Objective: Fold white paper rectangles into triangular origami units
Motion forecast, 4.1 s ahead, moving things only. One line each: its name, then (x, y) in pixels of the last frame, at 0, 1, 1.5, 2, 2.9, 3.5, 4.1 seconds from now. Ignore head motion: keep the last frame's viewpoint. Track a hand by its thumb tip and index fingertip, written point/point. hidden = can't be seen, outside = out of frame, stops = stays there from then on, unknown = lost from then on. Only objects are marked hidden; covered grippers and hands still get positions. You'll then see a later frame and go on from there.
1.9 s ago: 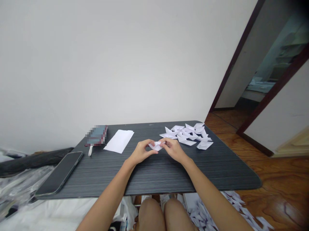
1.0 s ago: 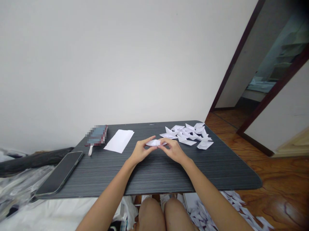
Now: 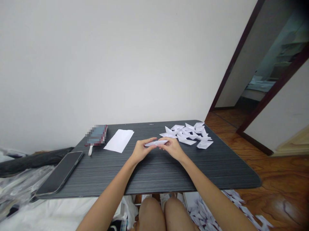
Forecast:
white origami paper boat: (156, 143) (156, 145) (155, 144) (155, 144) (182, 134) hidden hidden
stack of white paper sheets: (119, 141) (119, 141) (119, 141) (119, 141) (118, 139) (122, 138) (128, 140)
left hand: (157, 146)/(157, 139) (158, 148)/(157, 140) (149, 139)/(152, 137) (151, 141)/(153, 144) (128, 141)/(124, 141) (130, 143)/(129, 139) (134, 147)/(136, 140)
right hand: (158, 145)/(158, 143) (156, 147)/(156, 147) (161, 142)/(159, 149) (159, 145)/(154, 143) (183, 134)/(181, 129) (143, 146)/(139, 142) (142, 139)/(142, 135)

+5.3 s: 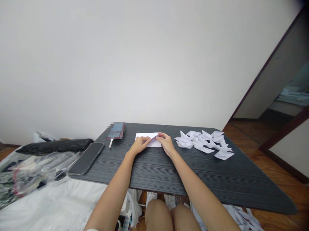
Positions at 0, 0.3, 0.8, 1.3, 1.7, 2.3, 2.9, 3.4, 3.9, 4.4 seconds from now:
stack of white paper sheets: (149, 142) (150, 143) (150, 143) (150, 142) (150, 143) (148, 141) (127, 143) (132, 138) stops
single white paper sheet: (150, 136) (151, 137) (151, 137) (152, 138) (151, 137) (143, 129) (137, 131) (156, 139) (171, 137) (172, 136)
left hand: (151, 140)/(153, 139) (152, 142)/(153, 141) (152, 142)/(152, 141) (151, 142)/(151, 141) (152, 142)/(152, 141) (139, 133)/(140, 134) (126, 133)/(130, 130) (150, 136)/(146, 126) (164, 131)/(165, 132) (166, 133)/(165, 128)
right hand: (157, 137)/(158, 133) (154, 138)/(156, 133) (154, 139)/(156, 133) (155, 139)/(156, 134) (156, 140)/(158, 132) (160, 138)/(159, 136) (150, 143)/(148, 139) (160, 136)/(158, 136) (178, 135)/(174, 134) (181, 135)/(176, 131)

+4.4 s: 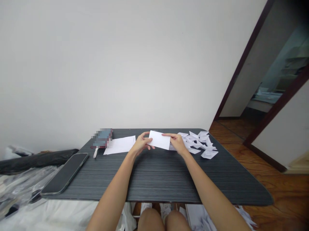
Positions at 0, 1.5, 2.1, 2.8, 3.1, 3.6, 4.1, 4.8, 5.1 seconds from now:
single white paper sheet: (159, 140) (160, 149) (160, 150) (154, 145) (148, 137) (154, 137) (155, 147) (162, 146) (161, 149)
left hand: (153, 138)/(152, 133) (157, 140)/(156, 140) (156, 139)/(154, 142) (150, 135)/(148, 138) (141, 131)/(139, 133) (146, 134)/(144, 128) (144, 134)/(144, 137) (142, 133)/(143, 135) (159, 142)/(159, 145)
right hand: (168, 138)/(162, 135) (164, 139)/(167, 141) (164, 137)/(162, 139) (159, 149)/(159, 152) (158, 153)/(159, 156) (160, 140)/(160, 143) (164, 140)/(162, 143) (170, 137)/(168, 141) (164, 138)/(162, 138)

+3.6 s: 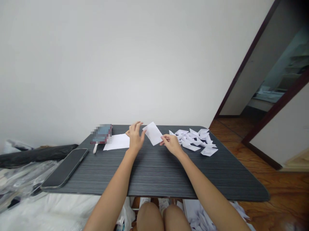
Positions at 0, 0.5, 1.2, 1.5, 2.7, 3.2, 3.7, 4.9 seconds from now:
single white paper sheet: (154, 133) (154, 144) (162, 143) (161, 146) (163, 139) (164, 139) (166, 149) (163, 138)
left hand: (146, 131)/(144, 125) (144, 131)/(144, 134) (142, 130)/(143, 131) (159, 139)/(159, 142) (156, 134)/(158, 138) (159, 138)/(159, 140) (163, 146)/(163, 149) (158, 138)/(160, 133)
right hand: (160, 137)/(160, 140) (164, 137)/(161, 140) (170, 134)/(168, 138) (164, 135)/(162, 134) (168, 139)/(164, 138) (172, 137)/(165, 137) (162, 140)/(160, 143) (168, 133)/(166, 131)

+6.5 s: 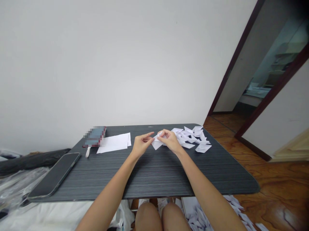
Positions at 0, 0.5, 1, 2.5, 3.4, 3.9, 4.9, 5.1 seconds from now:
single white paper sheet: (157, 141) (158, 139) (157, 139) (160, 144) (158, 142) (154, 142) (154, 152) (154, 151)
left hand: (154, 139)/(154, 133) (153, 138)/(152, 130) (152, 142)/(156, 141) (155, 140)/(155, 144) (152, 137)/(156, 136) (152, 137)/(152, 138) (152, 156)/(155, 152) (152, 154)/(153, 151)
right hand: (158, 137)/(162, 137) (158, 139)/(161, 125) (160, 138)/(157, 139) (162, 141)/(155, 142) (158, 137)/(156, 139) (155, 140)/(154, 138) (153, 153)/(151, 152) (152, 154)/(149, 151)

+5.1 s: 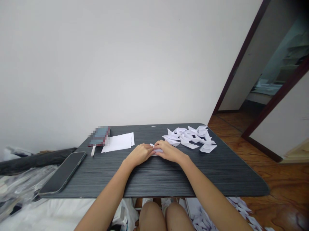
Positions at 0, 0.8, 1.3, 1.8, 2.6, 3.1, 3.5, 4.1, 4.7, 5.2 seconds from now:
single white paper sheet: (157, 151) (151, 153) (151, 153) (154, 149) (153, 150) (148, 152) (149, 156) (150, 157) (151, 153) (150, 150)
left hand: (155, 153)/(156, 151) (148, 152)/(148, 155) (143, 151)/(144, 152) (150, 156)/(158, 152) (147, 154)/(147, 147) (142, 150)/(141, 153) (151, 155)/(148, 151) (152, 159)/(147, 152) (147, 155)/(148, 157) (145, 152)/(147, 149)
right hand: (156, 154)/(152, 151) (156, 151)/(156, 154) (158, 150)/(158, 151) (159, 148)/(158, 149) (163, 154)/(158, 155) (157, 147)/(155, 146) (151, 152)/(153, 150) (154, 159)/(152, 152) (156, 153)/(155, 156) (156, 151)/(154, 150)

